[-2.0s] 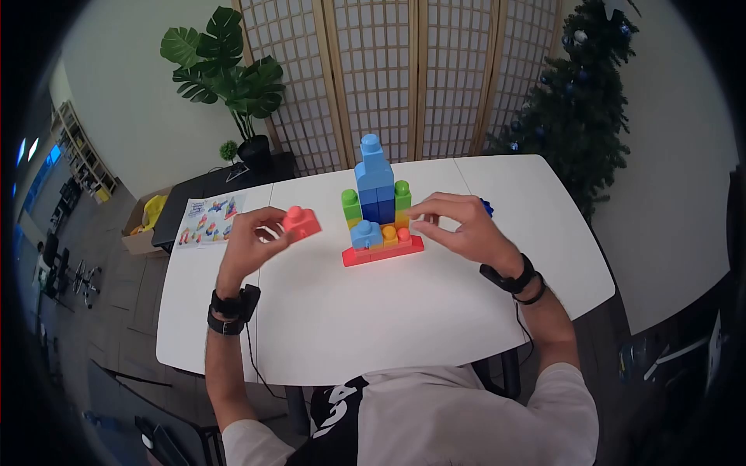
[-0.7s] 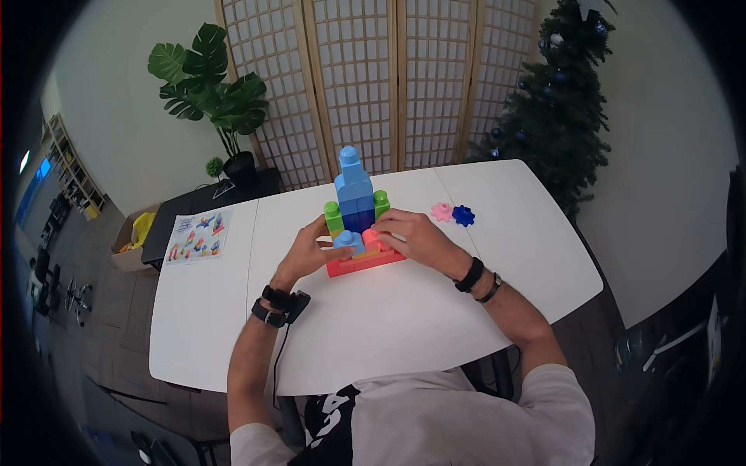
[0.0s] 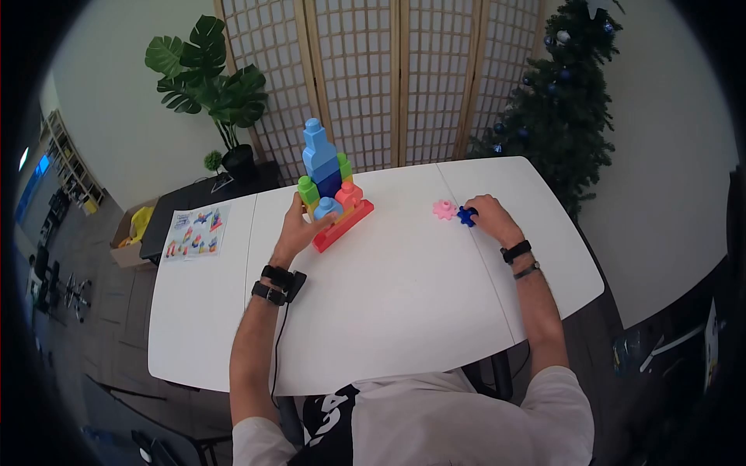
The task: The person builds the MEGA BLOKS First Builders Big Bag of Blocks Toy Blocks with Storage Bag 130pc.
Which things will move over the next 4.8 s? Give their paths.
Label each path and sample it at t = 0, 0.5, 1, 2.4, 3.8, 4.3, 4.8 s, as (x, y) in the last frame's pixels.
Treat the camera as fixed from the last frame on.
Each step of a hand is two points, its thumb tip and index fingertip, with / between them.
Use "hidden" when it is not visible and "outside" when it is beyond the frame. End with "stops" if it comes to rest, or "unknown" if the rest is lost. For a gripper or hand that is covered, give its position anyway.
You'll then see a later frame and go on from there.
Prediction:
dark blue gear piece: (466, 216) (369, 228) (358, 226) (352, 226) (353, 224) (351, 224) (347, 223)
pink gear piece: (444, 210) (444, 210) (444, 210) (444, 210) (444, 210) (444, 210) (432, 219)
left hand: (336, 214)/(317, 190) (350, 237)/(332, 205) (352, 239)/(335, 208) (349, 241)/(336, 204) (345, 236)/(336, 203) stops
right hand: (472, 212)/(466, 206) (377, 234)/(379, 223) (368, 232)/(371, 221) (363, 235)/(359, 225) (360, 230)/(364, 218) (376, 212)/(387, 239) (434, 210)/(438, 208)

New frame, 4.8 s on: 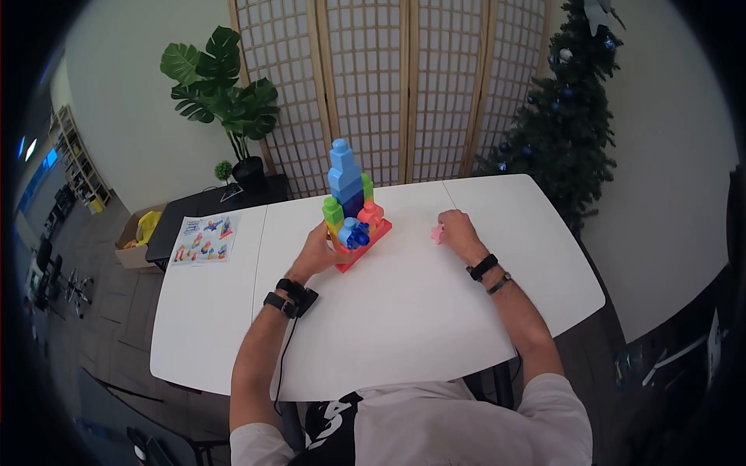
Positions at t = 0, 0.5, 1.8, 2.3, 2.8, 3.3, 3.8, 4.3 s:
pink gear piece: (438, 234) (388, 220) (379, 220) (379, 220) (379, 220) (379, 221) (380, 227) (379, 229)
right hand: (440, 226)/(444, 224) (391, 224)/(392, 216) (383, 226)/(380, 217) (380, 226)/(381, 216) (383, 230)/(379, 219) (388, 234)/(380, 226) (400, 211)/(414, 232) (390, 247)/(387, 221)

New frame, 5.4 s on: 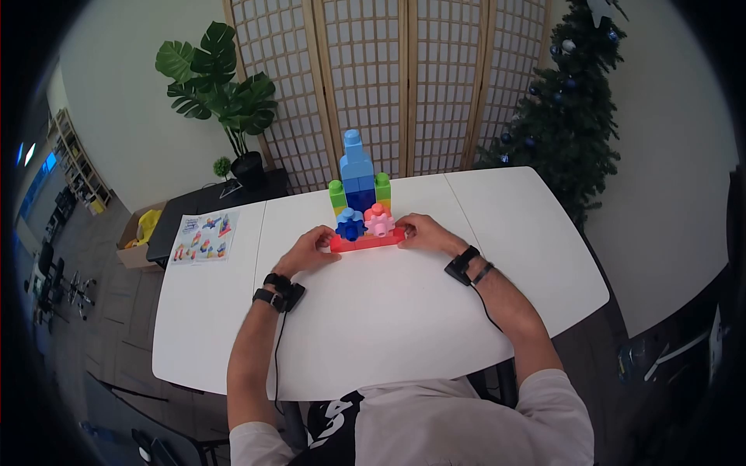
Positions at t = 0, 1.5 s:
left hand: (339, 255)/(336, 234) (146, 433)/(134, 433)
right hand: (398, 244)/(396, 225) (547, 262)/(549, 249)

